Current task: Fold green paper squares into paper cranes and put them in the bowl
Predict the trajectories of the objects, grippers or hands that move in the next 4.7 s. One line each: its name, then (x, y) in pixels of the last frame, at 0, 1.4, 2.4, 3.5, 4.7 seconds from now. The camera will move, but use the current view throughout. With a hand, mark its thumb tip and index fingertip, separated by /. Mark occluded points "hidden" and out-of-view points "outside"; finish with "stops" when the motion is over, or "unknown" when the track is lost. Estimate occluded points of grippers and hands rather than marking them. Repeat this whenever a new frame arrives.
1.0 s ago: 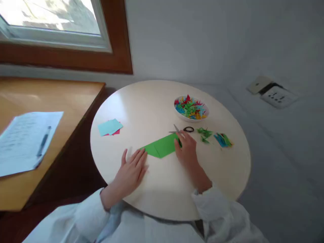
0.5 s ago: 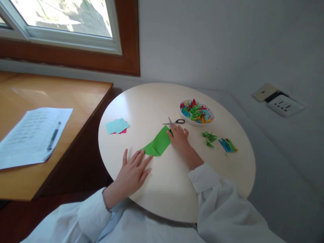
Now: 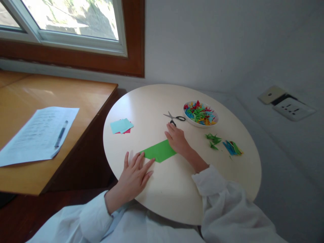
rectangular green paper sheet: (159, 151) (175, 150) (176, 150) (174, 150) (182, 151)
left hand: (150, 171)/(154, 160) (147, 161)/(150, 150) (162, 165)/(167, 157) (166, 173)/(170, 162) (164, 152)/(165, 151)
right hand: (166, 132)/(165, 126) (172, 163)/(167, 153) (182, 160)/(177, 161) (179, 156)/(187, 146) (181, 155)/(196, 138)

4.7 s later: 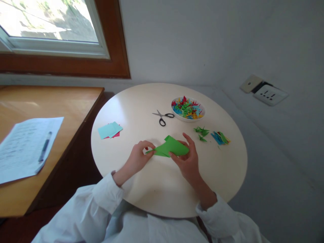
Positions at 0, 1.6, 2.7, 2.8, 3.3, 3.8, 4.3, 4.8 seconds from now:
rectangular green paper sheet: (171, 147) (162, 139) (159, 138) stops
left hand: (154, 151)/(155, 149) (154, 153)/(154, 157) (154, 153)/(153, 155) (154, 153)/(153, 155) (153, 153)/(153, 155) (154, 153)/(152, 155) (154, 153)/(152, 155) (153, 153)/(153, 149)

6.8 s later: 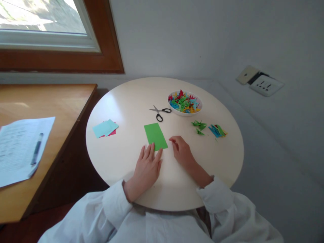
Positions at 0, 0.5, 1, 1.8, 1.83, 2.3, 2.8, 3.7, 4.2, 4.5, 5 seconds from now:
rectangular green paper sheet: (156, 136) (154, 136) (156, 136) (155, 137) (155, 137) (156, 136) (156, 138) (155, 137) (162, 144) (162, 149) (166, 151)
left hand: (160, 160)/(162, 149) (158, 161)/(159, 149) (161, 165)/(159, 149) (155, 162)/(156, 152) (154, 163)/(155, 153) (154, 154)/(156, 147) (153, 151)/(156, 147) (154, 148)/(155, 148) (154, 137)/(156, 141) (161, 137)/(163, 140) (158, 140)/(161, 143)
right hand: (174, 143)/(168, 142) (166, 155)/(159, 149) (168, 154)/(163, 149) (169, 155)/(162, 150) (169, 155)/(162, 151) (168, 156)/(162, 150) (165, 153)/(160, 146) (163, 147)/(160, 147) (169, 137)/(167, 138) (167, 139)/(166, 141) (170, 138)/(170, 143)

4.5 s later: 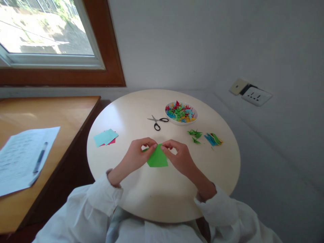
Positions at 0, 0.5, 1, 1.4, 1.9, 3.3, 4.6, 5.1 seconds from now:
rectangular green paper sheet: (157, 157) (160, 158) (168, 154) (158, 159) (155, 164) (158, 148) (163, 160) (164, 157)
left hand: (156, 145)/(158, 148) (153, 148)/(156, 151) (141, 141)/(142, 144) (153, 149)/(154, 153) (149, 152)/(152, 156) (147, 152)/(143, 151) (136, 163)/(145, 158) (143, 167)/(146, 167)
right hand: (162, 147)/(161, 149) (164, 146)/(164, 150) (177, 141)/(176, 145) (167, 147)/(164, 144) (166, 150)/(163, 152) (162, 147)/(164, 149) (173, 151)/(176, 156) (174, 151)/(176, 155)

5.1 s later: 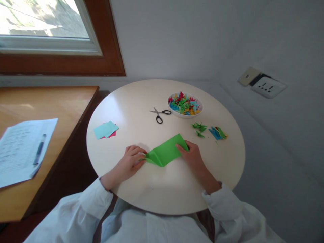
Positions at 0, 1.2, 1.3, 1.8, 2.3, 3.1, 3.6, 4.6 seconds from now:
left hand: (145, 160)/(148, 161) (150, 171)/(155, 160) (151, 172)/(156, 160) (150, 172)/(155, 162) (150, 172)/(155, 161) (150, 180)/(157, 163) (150, 180)/(157, 164) (151, 181)/(159, 165)
right hand: (177, 145)/(178, 149) (179, 144)/(175, 138) (178, 142)/(175, 137) (181, 145)/(175, 140) (181, 146)/(176, 143) (182, 148)/(177, 143) stops

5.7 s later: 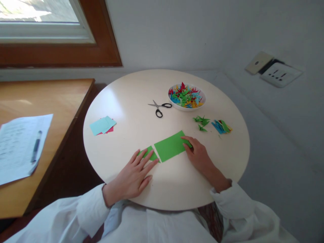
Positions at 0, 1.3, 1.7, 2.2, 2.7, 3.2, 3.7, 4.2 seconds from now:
rectangular green paper sheet: (171, 146) (140, 106) (137, 111) stops
small creased green paper square: (150, 155) (144, 147) (146, 149) (144, 149) (146, 150) (148, 153) (148, 156) (147, 137)
left hand: (151, 177)/(159, 161) (140, 163)/(149, 152) (141, 163)/(147, 154) (140, 164)/(146, 156) (139, 166)/(148, 158) (142, 167)/(149, 157) (142, 162)/(147, 160) (147, 136)/(143, 139)
right hand: (185, 144)/(181, 139) (149, 110)/(147, 104) (148, 117)/(145, 111) (154, 122)/(151, 115) (168, 129)/(164, 123) (170, 128)/(166, 123) (168, 130)/(163, 125) (159, 133)/(155, 129)

